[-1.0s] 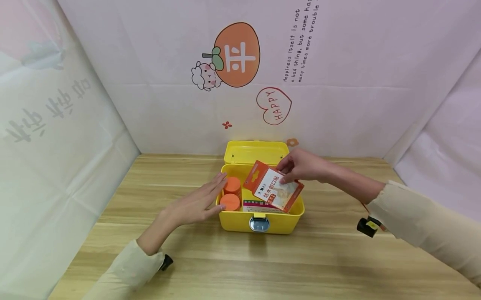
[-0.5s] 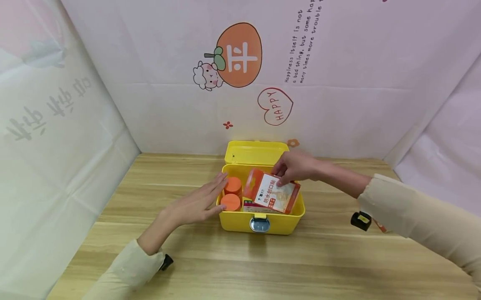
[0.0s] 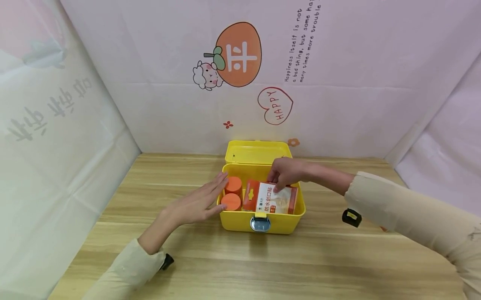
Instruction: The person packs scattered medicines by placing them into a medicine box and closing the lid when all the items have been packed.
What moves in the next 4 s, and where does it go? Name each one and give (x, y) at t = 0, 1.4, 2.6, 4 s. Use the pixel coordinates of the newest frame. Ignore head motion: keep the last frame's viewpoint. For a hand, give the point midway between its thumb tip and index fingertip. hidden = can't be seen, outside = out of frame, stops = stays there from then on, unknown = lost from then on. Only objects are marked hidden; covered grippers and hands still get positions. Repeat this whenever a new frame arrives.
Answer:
right hand: (276, 190) (274, 202) (274, 193) (298, 189)

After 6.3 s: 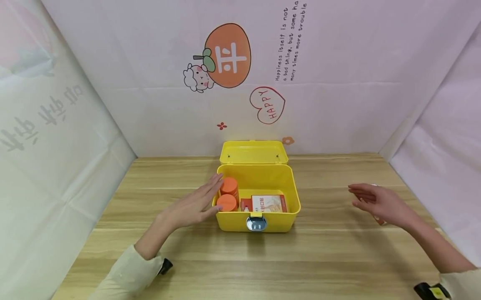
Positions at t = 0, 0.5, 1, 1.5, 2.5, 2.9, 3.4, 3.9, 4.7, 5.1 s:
right hand: (355, 195) (365, 194) (376, 193) (384, 193) (387, 199) (386, 200) (383, 201) (385, 198) (387, 194) (383, 193)

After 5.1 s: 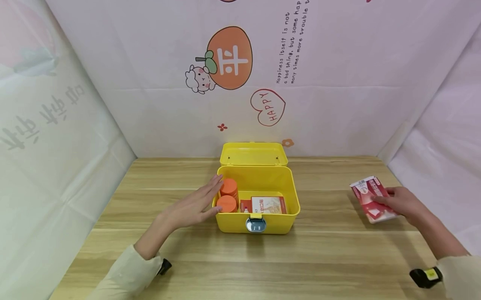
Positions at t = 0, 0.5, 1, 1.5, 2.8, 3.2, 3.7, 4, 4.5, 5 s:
red and white medicine carton: (374, 199) (367, 198) (362, 196) (359, 197) (348, 196) (344, 196) (338, 196) (334, 195) (325, 193) (317, 194)
right hand: (381, 195) (373, 192) (368, 190) (364, 190) (353, 189) (350, 189) (343, 189) (339, 188) (330, 187) (324, 188)

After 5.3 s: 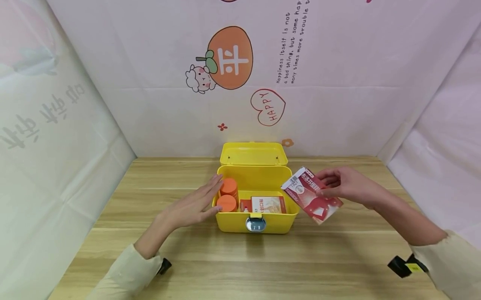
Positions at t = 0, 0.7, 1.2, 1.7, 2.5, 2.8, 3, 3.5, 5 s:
red and white medicine carton: (311, 195) (302, 193) (293, 189) (283, 188) (271, 191) (269, 193) (267, 194) (265, 198) (264, 202)
right hand: (319, 188) (308, 185) (299, 181) (288, 179) (277, 181) (273, 184) (271, 187) (268, 192) (265, 200)

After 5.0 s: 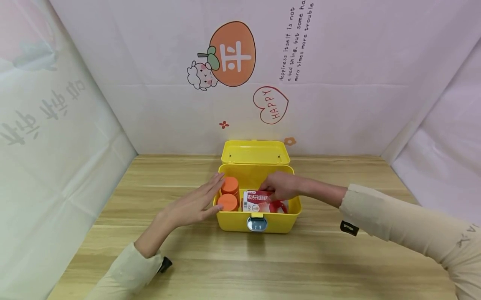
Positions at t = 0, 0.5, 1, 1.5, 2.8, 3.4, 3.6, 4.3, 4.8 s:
yellow medicine box lid: (256, 152) (256, 152) (256, 152) (256, 152) (256, 153) (256, 152) (256, 151) (256, 146) (256, 142)
right hand: (267, 200) (267, 200) (268, 194) (284, 176) (289, 157) (288, 158) (288, 158) (291, 151) (293, 148)

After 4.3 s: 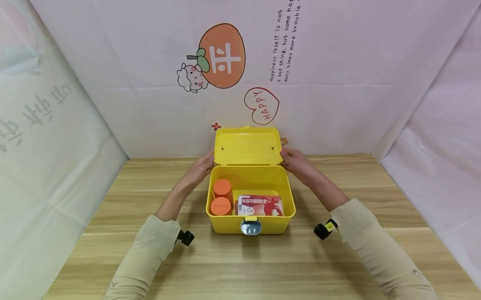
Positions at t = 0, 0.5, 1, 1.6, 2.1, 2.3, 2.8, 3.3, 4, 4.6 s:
yellow medicine box lid: (248, 147) (248, 142) (248, 138) (248, 136) (249, 136) (248, 136) (249, 136) (250, 138) (250, 140) (251, 143)
right hand: (283, 151) (285, 148) (287, 144) (289, 145) (290, 146) (290, 147) (291, 147) (291, 149) (292, 152) (294, 157)

